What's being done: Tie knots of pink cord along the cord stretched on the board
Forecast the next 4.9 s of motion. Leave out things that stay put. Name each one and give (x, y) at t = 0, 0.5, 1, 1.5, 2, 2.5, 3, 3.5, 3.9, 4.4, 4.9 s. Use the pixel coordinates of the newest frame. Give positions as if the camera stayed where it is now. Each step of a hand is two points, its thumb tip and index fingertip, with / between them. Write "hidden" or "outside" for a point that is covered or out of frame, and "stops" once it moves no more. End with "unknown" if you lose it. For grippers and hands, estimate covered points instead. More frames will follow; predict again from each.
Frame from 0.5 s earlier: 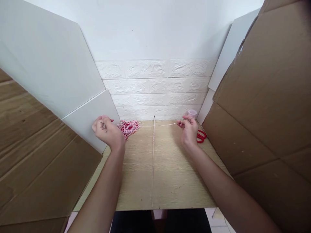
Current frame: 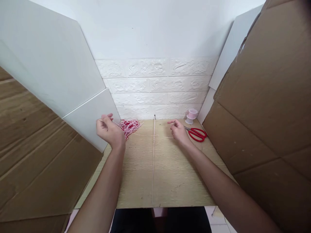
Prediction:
thin pale pink knotting cord: (154, 135) (154, 136) (154, 136) (154, 139) (154, 140) (154, 141) (155, 141) (155, 142) (155, 130) (155, 130) (160, 130)
left hand: (105, 117)/(113, 121) (146, 138)/(150, 133) (142, 139)/(144, 139) (150, 141)/(150, 142) (148, 144)/(149, 141) (150, 144)/(150, 145) (147, 145)/(148, 145) (151, 144)/(152, 145) (144, 131)/(144, 130) (148, 132)/(147, 132) (162, 128)/(159, 127)
right hand: (171, 128)/(169, 123) (163, 139)/(159, 136) (166, 137)/(165, 138) (160, 139)/(159, 140) (160, 140)/(161, 142) (158, 141)/(158, 140) (160, 141)/(159, 141) (158, 142)/(157, 143) (176, 128)/(174, 128) (181, 135)/(183, 137) (169, 132)/(171, 133)

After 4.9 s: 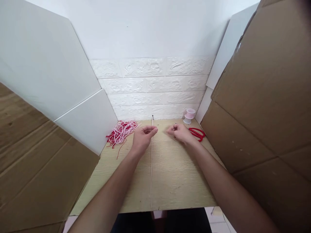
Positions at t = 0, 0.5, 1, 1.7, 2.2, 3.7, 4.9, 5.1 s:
thin pale pink knotting cord: (158, 131) (158, 126) (160, 128) (159, 128) (159, 128) (157, 130) (153, 137) (152, 136)
left hand: (159, 129)/(157, 128) (160, 128)/(158, 128) (161, 130)/(159, 129) (161, 129)/(160, 129) (162, 130)/(161, 130) (158, 128)/(157, 127) (154, 139)/(151, 141) (153, 136)/(149, 141)
right hand: (167, 132)/(169, 133) (160, 128)/(161, 128) (161, 128)/(160, 128) (161, 129)/(161, 128) (160, 127)/(161, 128) (156, 132)/(155, 132) (155, 137)/(155, 138) (154, 138)/(155, 139)

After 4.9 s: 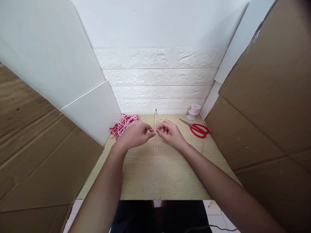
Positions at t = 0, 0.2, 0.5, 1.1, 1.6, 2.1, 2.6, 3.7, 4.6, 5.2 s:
thin pale pink knotting cord: (155, 131) (155, 129) (155, 128) (154, 127) (153, 125) (147, 126) (148, 133) stops
left hand: (157, 132)/(153, 135) (156, 130)/(152, 134) (155, 122)/(151, 127) (152, 121)/(151, 125) (148, 125)/(148, 130) (146, 123)/(144, 128) (153, 139)/(152, 140) (154, 141)/(153, 142) (156, 137)/(151, 140) (156, 134)/(154, 132)

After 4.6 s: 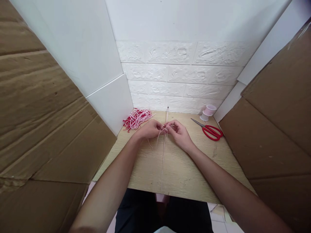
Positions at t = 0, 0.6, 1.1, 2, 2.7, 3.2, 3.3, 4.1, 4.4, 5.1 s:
left hand: (167, 133)/(162, 135) (168, 130)/(166, 128) (170, 127)/(172, 122) (169, 121)/(168, 123) (169, 120)/(165, 124) (167, 121)/(162, 124) (167, 123)/(162, 125) (168, 125)/(165, 127) (167, 132)/(166, 132) (166, 136)/(166, 134)
right hand: (167, 126)/(167, 127) (167, 126)/(166, 126) (167, 126)/(166, 127) (166, 137)/(170, 137) (171, 136)/(171, 137) (172, 137)/(170, 137) (171, 137)/(169, 136) stops

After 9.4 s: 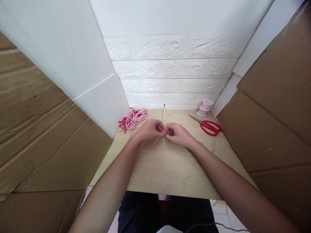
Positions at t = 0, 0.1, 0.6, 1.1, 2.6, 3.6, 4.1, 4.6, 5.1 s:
thin pale pink knotting cord: (158, 137) (158, 137) (157, 137) (158, 137) (159, 125) (156, 123) (154, 124) stops
left hand: (165, 134)/(165, 132) (165, 134)/(165, 132) (164, 134)/(164, 132) (163, 134)/(164, 131) (167, 124)/(166, 122) (164, 117)/(160, 117) (162, 114)/(158, 114) stops
right hand: (167, 135)/(168, 135) (167, 136)/(168, 136) (167, 135)/(167, 135) (168, 135)/(167, 135) (163, 124)/(162, 125) (163, 131)/(162, 131) (163, 132)/(162, 133) (164, 135)/(160, 132) (167, 132)/(162, 129)

